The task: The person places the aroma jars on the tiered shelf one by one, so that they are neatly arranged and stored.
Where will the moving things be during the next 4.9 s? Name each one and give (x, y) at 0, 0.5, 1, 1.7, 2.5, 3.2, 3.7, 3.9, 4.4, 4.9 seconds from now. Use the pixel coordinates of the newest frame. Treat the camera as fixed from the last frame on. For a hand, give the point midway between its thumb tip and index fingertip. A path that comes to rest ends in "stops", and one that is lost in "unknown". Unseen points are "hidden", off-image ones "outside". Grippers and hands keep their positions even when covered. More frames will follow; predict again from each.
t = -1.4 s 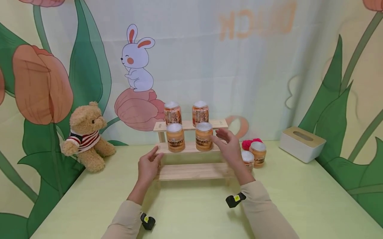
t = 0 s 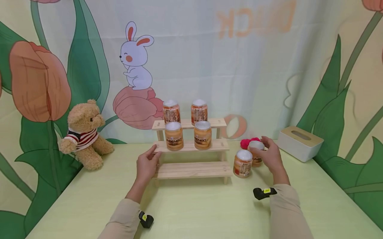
orange aroma jar with dark lettering: (257, 153) (256, 153) (259, 145) (248, 137) (201, 158) (184, 163) (180, 161) stops
right hand: (251, 140) (250, 143) (253, 135) (243, 127) (197, 149) (181, 154) (178, 152) (178, 151) (179, 150) (195, 146)

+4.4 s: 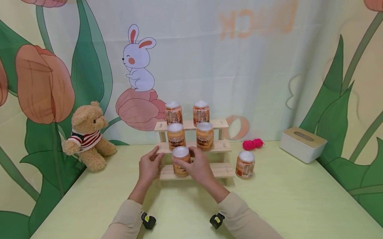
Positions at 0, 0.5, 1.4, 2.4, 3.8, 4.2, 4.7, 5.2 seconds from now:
orange aroma jar with picture label: (245, 165) (245, 165) (245, 165) (245, 165) (250, 158) (250, 161) (230, 163) (210, 164)
right hand: (181, 151) (197, 148) (236, 146) (237, 151) (242, 150) (240, 152) (224, 157) (204, 156)

